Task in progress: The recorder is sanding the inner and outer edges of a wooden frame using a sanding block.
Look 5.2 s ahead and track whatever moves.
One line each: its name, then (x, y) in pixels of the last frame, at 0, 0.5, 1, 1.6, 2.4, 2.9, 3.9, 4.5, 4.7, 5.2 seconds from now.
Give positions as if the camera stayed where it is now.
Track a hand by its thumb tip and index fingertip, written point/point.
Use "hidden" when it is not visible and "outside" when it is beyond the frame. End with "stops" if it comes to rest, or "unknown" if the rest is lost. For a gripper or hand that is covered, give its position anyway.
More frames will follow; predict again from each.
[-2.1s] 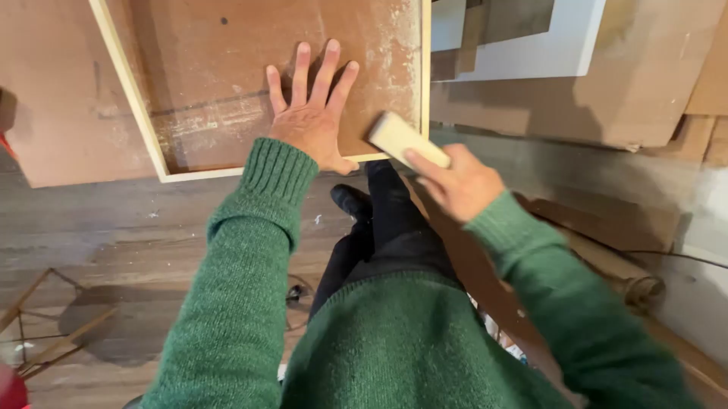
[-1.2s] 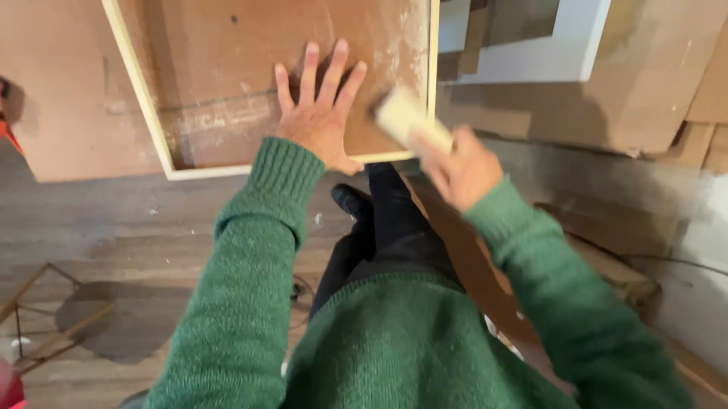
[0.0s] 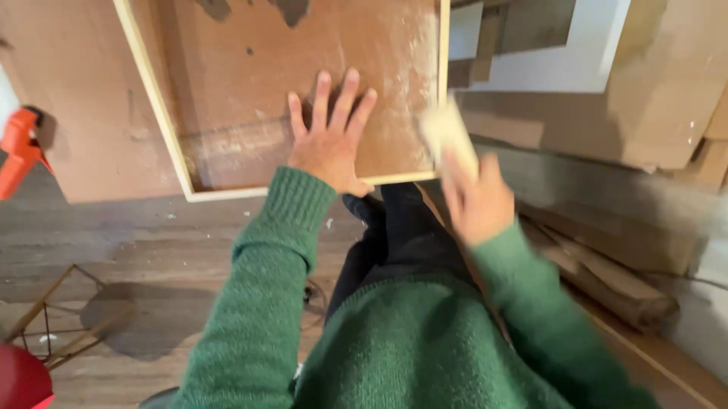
light wooden rectangular frame: (296, 74) (290, 72) (295, 64) (295, 69) (303, 65) (301, 59) (298, 54) (304, 64) (299, 67) (298, 64)
pale yellow sanding block: (449, 142) (450, 73) (459, 14) (464, 27) (462, 149) (465, 111) (461, 136) (469, 24) (468, 2) (466, 22)
left hand: (366, 195)/(368, 92) (365, 195)/(364, 92) (374, 194)/(376, 92) (375, 195)/(373, 95) (381, 190)/(377, 89) (382, 183)/(377, 82) (378, 183)/(375, 83) (380, 190)/(377, 92) stops
right hand: (450, 185)/(446, 151) (451, 78)/(463, 32) outside (450, 41)/outside (472, 124)/(457, 93) (470, 106)/(462, 71) (472, 133)/(463, 99) (473, 42)/outside (471, 15)/outside (434, 39)/outside

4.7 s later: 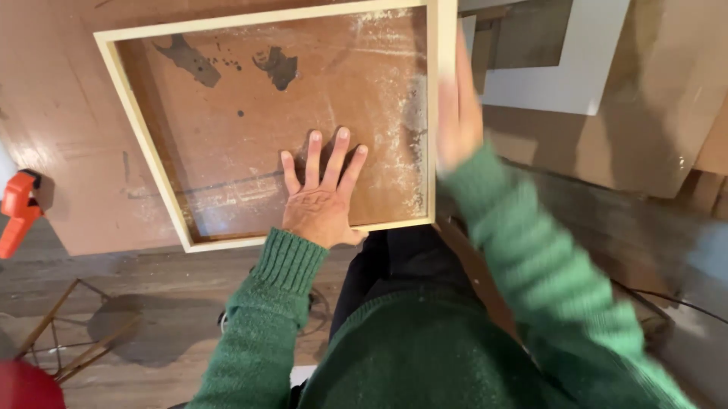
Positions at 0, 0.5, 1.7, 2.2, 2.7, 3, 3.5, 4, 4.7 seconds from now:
light wooden rectangular frame: (284, 123) (283, 120) (286, 117) (284, 118) (283, 115) (281, 119) (284, 128) (278, 145) (281, 145)
pale yellow sanding block: (447, 68) (449, 82) (439, 170) (440, 163) (432, 175) (431, 63) (435, 86) (434, 104) (435, 224)
right hand: (449, 82)/(455, 35) (415, 99)/(435, 44) (446, 165)/(431, 128) (440, 175)/(453, 131) (429, 190)/(443, 151) (432, 77)/(447, 29) (430, 116)/(430, 76) (424, 116)/(425, 97) (429, 257)/(456, 217)

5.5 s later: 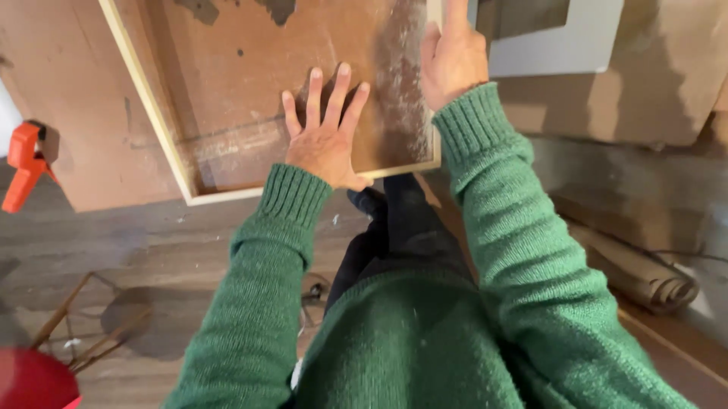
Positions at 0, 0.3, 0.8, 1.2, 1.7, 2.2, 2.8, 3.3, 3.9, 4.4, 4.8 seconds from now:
light wooden rectangular frame: (287, 70) (283, 68) (285, 67) (282, 80) (280, 89) (241, 80) (279, 118) (308, 79) (320, 65) (311, 32) (312, 27)
pale yellow sanding block: (448, 14) (442, 57) (440, 24) (436, 31) (472, 257) (431, 180) (436, 84) (461, 97) (467, 78) (444, 95) (445, 125)
left hand: (368, 188)/(361, 86) (368, 188)/(361, 85) (366, 193)/(361, 89) (368, 195)/(357, 90) (355, 203)/(347, 111) (91, 142)/(107, 131) (285, 278)/(303, 264) (376, 202)/(376, 183) (384, 187)/(367, 89) (388, 184)/(373, 87) (383, 186)/(374, 84)
right hand: (432, 40)/outside (435, 106)/(460, 46) (438, 57)/outside (434, 64)/(455, 2) (466, 267)/(495, 229) (435, 180)/(427, 151) (466, 46)/(442, 38) (463, 90)/(463, 52) (468, 69)/(480, 15) (442, 104)/(451, 59) (442, 114)/(448, 62)

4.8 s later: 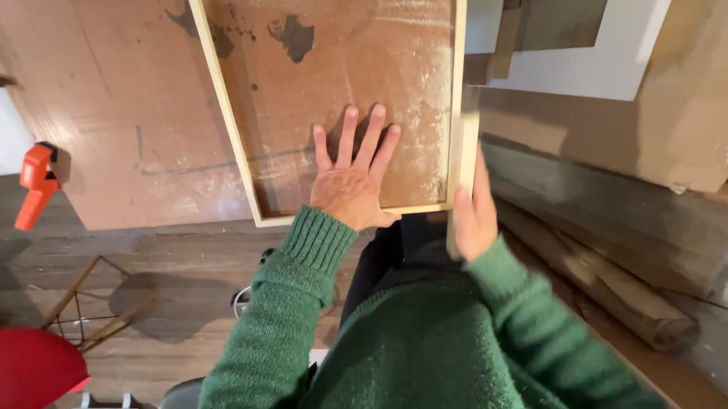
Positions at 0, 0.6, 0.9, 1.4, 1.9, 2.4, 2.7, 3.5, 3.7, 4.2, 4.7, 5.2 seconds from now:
light wooden rectangular frame: (336, 66) (340, 74) (338, 78) (339, 78) (338, 60) (339, 48) (333, 48) (334, 40) (332, 47) (344, 66) (343, 89) (349, 112)
pale yellow sanding block: (464, 180) (471, 132) (465, 148) (463, 166) (479, 104) (481, 170) outside (486, 57) outside hidden hidden hidden
left hand: (396, 224)/(394, 126) (395, 229)/(393, 132) (398, 229)/(395, 131) (397, 227)/(395, 131) (403, 230)/(400, 135) (408, 226)/(403, 131) (409, 222)/(404, 129) (411, 220)/(404, 125) (406, 219)/(403, 124) (406, 224)/(405, 129) stops
right hand: (462, 169)/(472, 115) (467, 144)/(486, 98) (464, 169)/(477, 115) (460, 180)/(474, 132) (478, 110)/(487, 60) (482, 151)/(488, 99) outside (487, 75)/(491, 32) (496, 2)/outside (496, 76)/(514, 18) (462, 35)/(470, 41) (457, 55)/(469, 61)

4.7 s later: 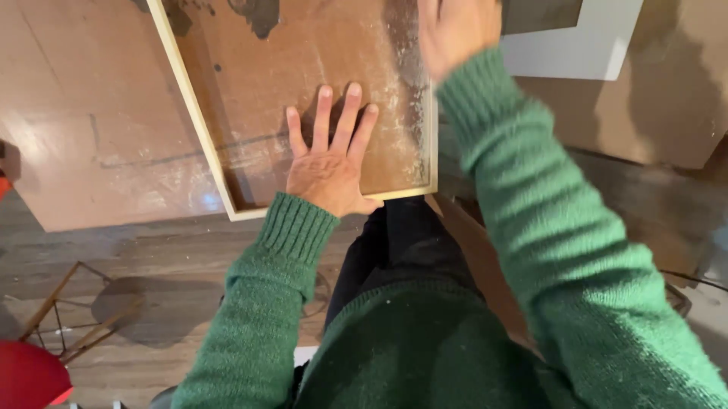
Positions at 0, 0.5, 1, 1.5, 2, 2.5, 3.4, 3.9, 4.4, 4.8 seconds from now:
light wooden rectangular frame: (299, 59) (307, 84) (308, 87) (312, 82) (307, 79) (304, 24) (300, 25) (299, 19) (302, 20) (298, 7)
pale yellow sanding block: hidden hidden hidden (488, 230) (436, 171) (443, 101) (443, 25) (444, 15) (449, 31) outside
left hand: (379, 206)/(371, 102) (382, 211)/(372, 105) (385, 213)/(372, 111) (382, 211)/(372, 104) (386, 205)/(368, 104) stops
right hand: outside/(439, 0) (424, 15)/(437, 21) (423, 33)/(438, 30) (491, 227)/(490, 194) (436, 196)/(453, 154) (439, 122)/(467, 51) (434, 76)/outside (435, 71)/outside (440, 77)/outside outside

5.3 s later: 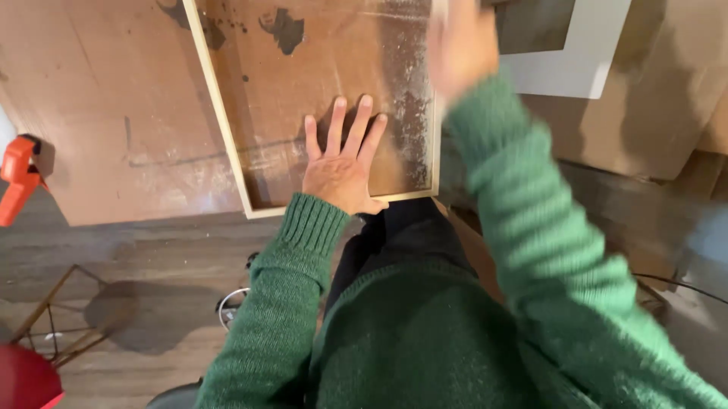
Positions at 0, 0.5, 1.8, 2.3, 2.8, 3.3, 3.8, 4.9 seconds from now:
light wooden rectangular frame: (318, 59) (325, 80) (325, 77) (325, 67) (320, 60) (323, 59) (316, 55) (318, 40)
pale yellow sanding block: (439, 14) hidden (434, 149) (442, 154) (438, 163) (446, 182) (448, 54) outside
right hand: (436, 43)/outside (442, 59)/(460, 19) (433, 184)/(456, 137) (440, 185)/(464, 135) (434, 194)/(458, 151) (446, 211)/(471, 161) (443, 65)/(458, 22) outside

